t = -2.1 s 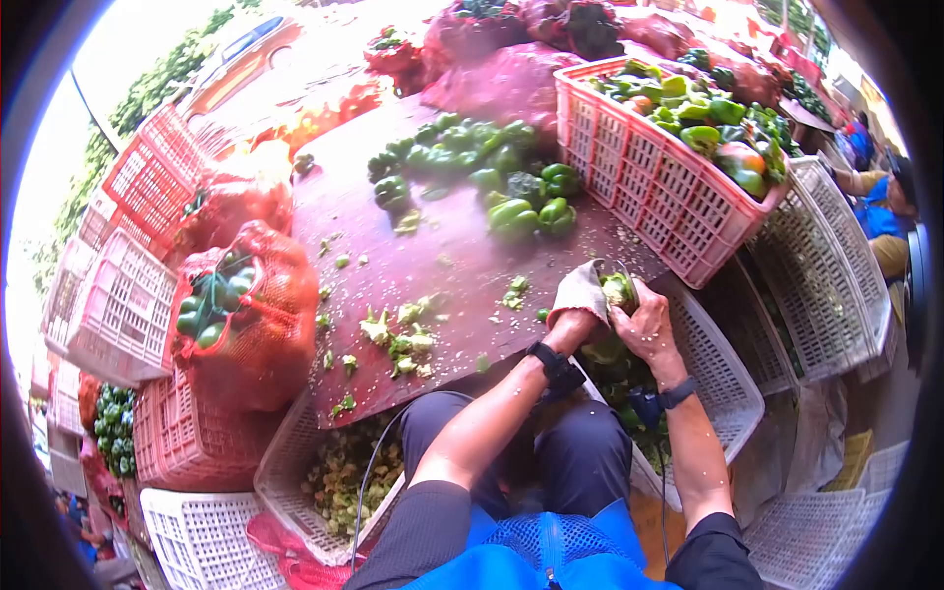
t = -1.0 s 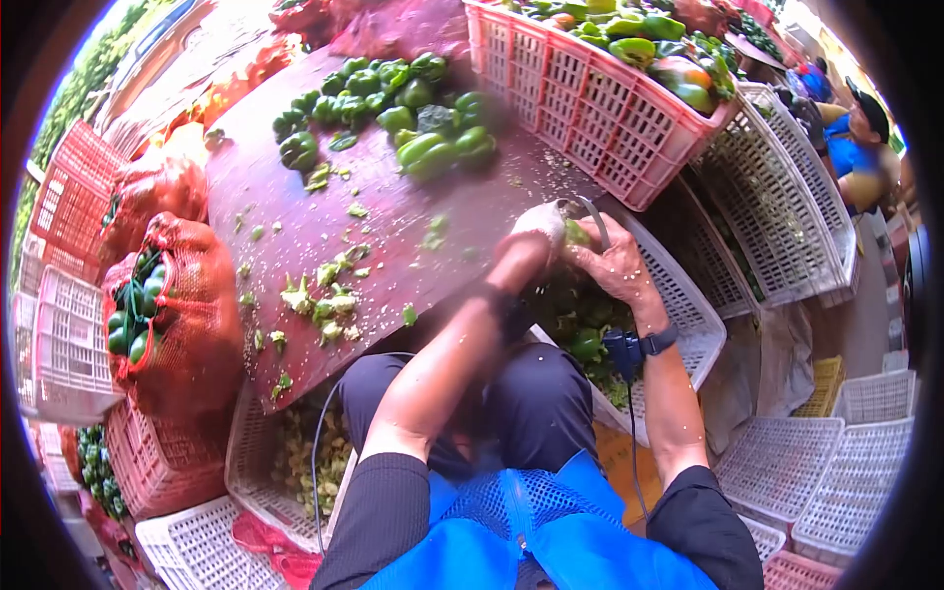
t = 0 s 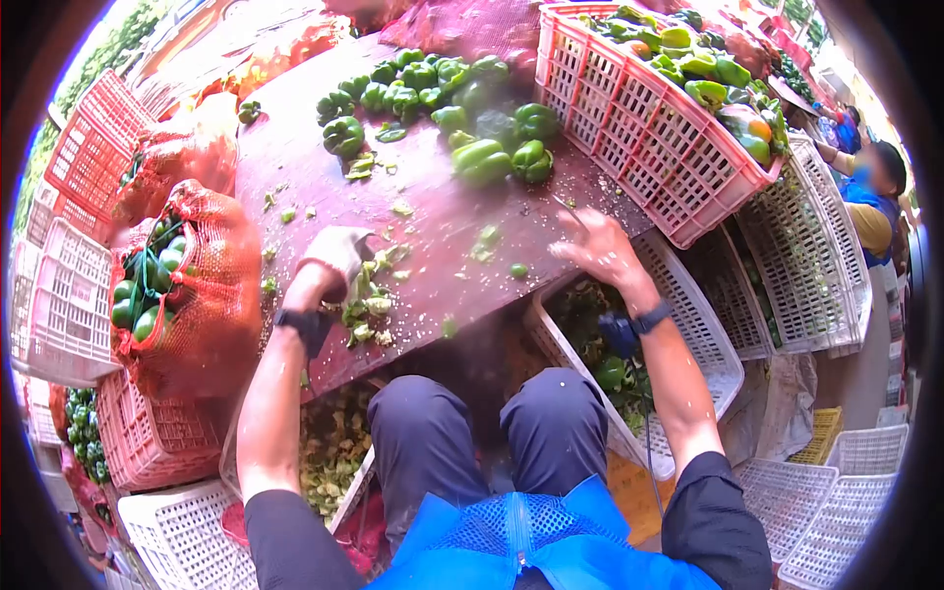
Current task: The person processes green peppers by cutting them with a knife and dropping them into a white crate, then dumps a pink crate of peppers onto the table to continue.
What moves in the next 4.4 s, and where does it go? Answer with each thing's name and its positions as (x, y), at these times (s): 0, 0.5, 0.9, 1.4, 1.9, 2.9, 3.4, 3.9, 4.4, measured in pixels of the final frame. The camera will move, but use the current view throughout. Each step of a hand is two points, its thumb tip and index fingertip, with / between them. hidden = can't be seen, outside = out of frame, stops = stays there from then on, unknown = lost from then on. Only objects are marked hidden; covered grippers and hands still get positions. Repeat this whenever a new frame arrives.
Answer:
curved knife: (568, 212) hidden hidden hidden (647, 231) (679, 274) (683, 260) (685, 248) (604, 234)
large light green bell pepper: (481, 161) (471, 155) (500, 182) (526, 194) (558, 203) (611, 247) (614, 271) (627, 296) hidden
left hand: (360, 252)/(364, 247) (392, 208)/(403, 200) (515, 202)/(500, 175) (546, 201)/(522, 190) (575, 246)/(571, 234) (607, 237)/(601, 225) (604, 276)/(589, 261) (639, 306)/(626, 270) (561, 246)/(552, 222)
right hand: (557, 252)/(567, 217) (473, 179)/(483, 133) (515, 188)/(523, 168) (554, 217)/(565, 216) (601, 229)/(595, 230) (652, 308)/(677, 272) (630, 271)/(628, 250) (656, 259)/(665, 247) (580, 258)/(578, 233)

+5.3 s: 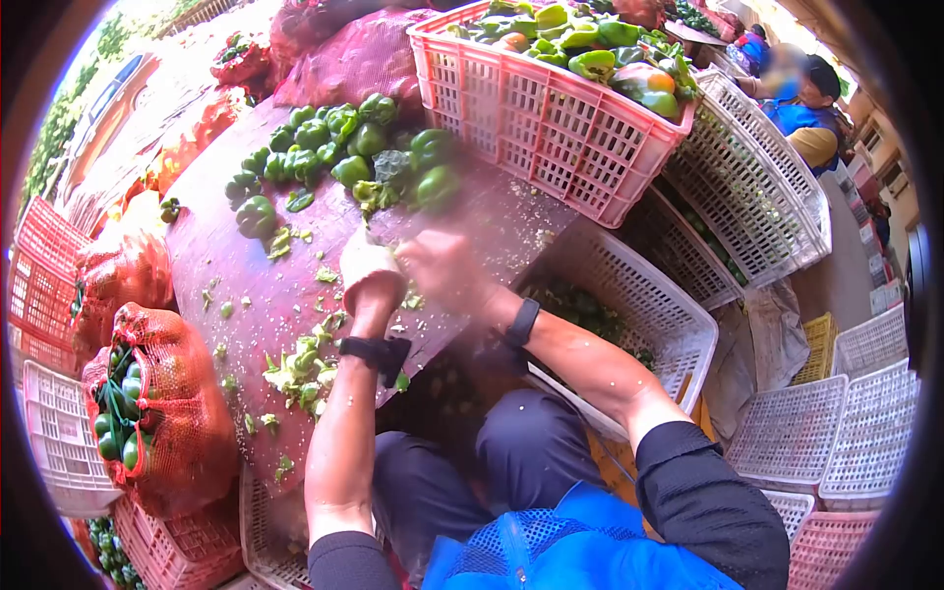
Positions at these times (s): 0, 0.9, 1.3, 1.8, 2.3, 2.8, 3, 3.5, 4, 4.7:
curved knife: hidden (673, 51) (499, 159) hidden hidden hidden hidden hidden hidden hidden
left hand: (383, 240)/(389, 245) (347, 171)/(363, 147) (380, 160)/(391, 143) (432, 41)/(428, 22) (453, 42)/(451, 33) (490, 14)/(483, 1) (502, 18)/(493, 7) (505, 25)/(499, 16) (589, 29)/(586, 22) (602, 86)/(598, 72)
right hand: (406, 261)/(400, 255) (632, 69)/(634, 64) (495, 181)/(502, 169) (561, 53)/(584, 12) (510, 21)/outside (520, 32)/outside (510, 41)/(528, 17) (508, 50)/(529, 29) (611, 58)/(638, 46) (599, 87)/(629, 84)

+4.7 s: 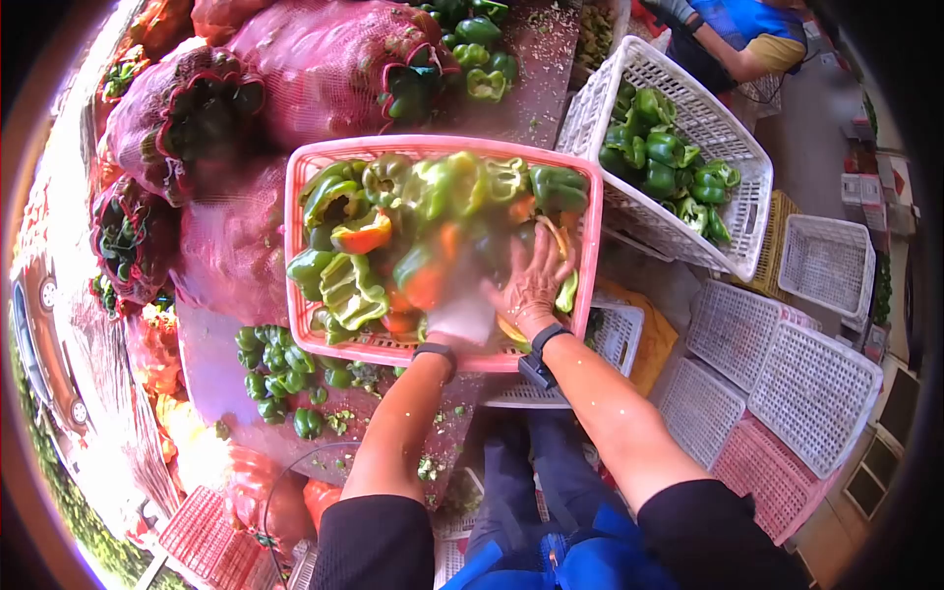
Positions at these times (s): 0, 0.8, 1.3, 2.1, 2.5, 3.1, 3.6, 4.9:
curved knife: hidden hidden hidden hidden hidden (425, 336) (429, 354) (345, 415)
dark green bell pepper: (308, 423) (308, 423) (308, 423) (308, 423) (308, 423) (308, 423) (308, 423) (359, 427)
left hand: (490, 285)/(478, 250) (373, 222)/(344, 181) (355, 235)/(344, 198) (351, 273)/(322, 261) (290, 372)/(272, 351) (375, 366)/(361, 357) (374, 453)/(370, 442) (344, 428)/(326, 422)
right hand: (488, 283)/(516, 237) (400, 260)/(404, 182) (411, 243)/(418, 168) (478, 249)/(505, 171) (493, 259)/(508, 193) (447, 355)/(439, 336) (444, 366)/(443, 357) (354, 436)/(352, 423)

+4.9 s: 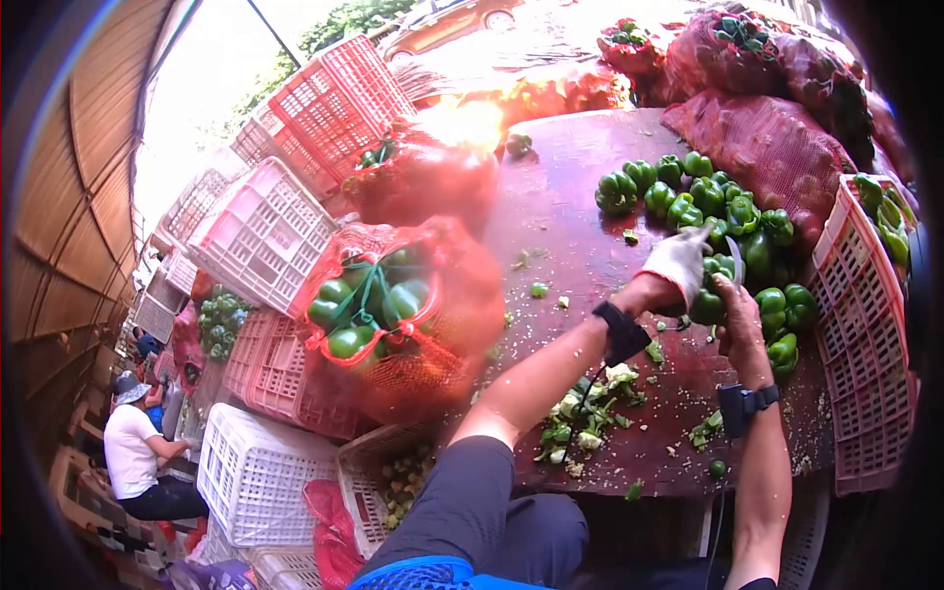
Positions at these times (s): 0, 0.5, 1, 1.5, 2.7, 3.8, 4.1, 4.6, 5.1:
curved knife: (736, 265) (782, 323) (778, 469) (787, 479) (818, 496) (815, 558) (815, 546) (824, 505) (790, 502)
dark green bell pepper: (711, 292) (743, 381) (737, 434) (762, 450) (777, 514) (795, 525) (788, 516) (787, 523) hidden
left hand: (698, 270)/(710, 238) (729, 389)/(749, 359) (740, 416)/(750, 367) (756, 411)/(774, 402) (771, 488)/(783, 462) (800, 492)/(801, 466) (802, 486)/(797, 476) (791, 510)/(787, 492) (776, 484)/(779, 457)
right hand: (719, 276)/(714, 282) (763, 356)/(747, 371) (768, 516)/(754, 513) (776, 521)/(771, 521) (771, 527)/(794, 491) (794, 545)/(806, 536) (789, 551)/(818, 532) (792, 522)/(812, 510) (766, 527)/(786, 499)

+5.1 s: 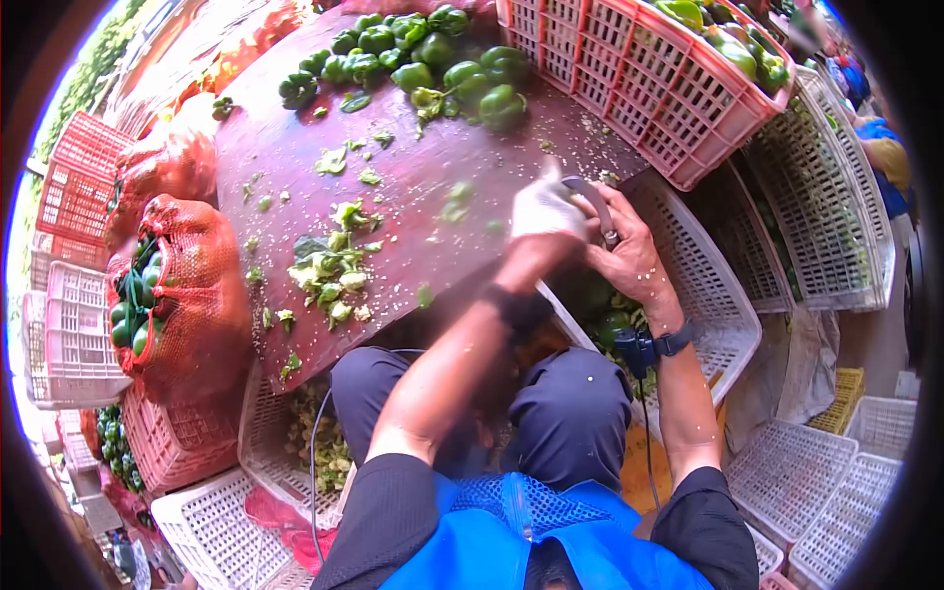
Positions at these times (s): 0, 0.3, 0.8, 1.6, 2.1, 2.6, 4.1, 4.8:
curved knife: (593, 204) (536, 113) (501, 79) (573, 127) (588, 156) (667, 194) (656, 205) (659, 204)
green bell pepper: (501, 108) (501, 108) (497, 98) (545, 151) (577, 198) (616, 238) (630, 218) (628, 230)
left hand: (573, 204)/(558, 181) (363, 175)/(361, 175) (386, 155)/(395, 155) (559, 175)/(554, 126) (572, 208)/(569, 181) (611, 209)/(602, 194) (628, 209)/(613, 192) (614, 198)/(602, 180)
right hand: (584, 240)/(582, 202) (519, 150)/(535, 124) (491, 114)/(509, 101) (546, 168)/(556, 136) (587, 190)/(587, 170) (636, 206)/(641, 193) (633, 230)/(639, 214) (621, 226)/(626, 227)

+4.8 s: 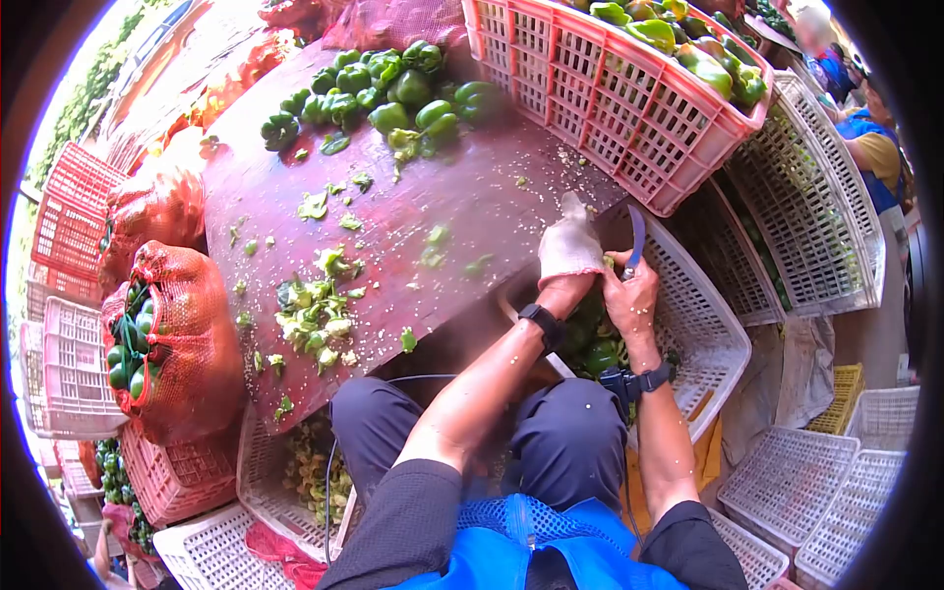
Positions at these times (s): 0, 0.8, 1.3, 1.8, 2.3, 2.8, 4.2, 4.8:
curved knife: (637, 236) (532, 197) (419, 101) (456, 149) (473, 206) (475, 182) (616, 223) (531, 197)
green bell pepper: (437, 121) (437, 121) (429, 118) (439, 179) (446, 206) (458, 212) (505, 229) (526, 221)
left hand: (591, 232)/(578, 215) (429, 203)/(426, 193) (354, 235)/(348, 224) (426, 184)/(416, 169) (411, 184)/(426, 190) (422, 187)/(435, 189) (484, 212)/(494, 216) (524, 255)/(520, 235)
right hand: (599, 261)/(605, 261) (525, 239)/(522, 222) (423, 126)/(435, 105) (433, 163)/(433, 179) (477, 236)/(477, 232) (476, 215)/(479, 187) (570, 261)/(590, 224) (527, 231)/(522, 211)

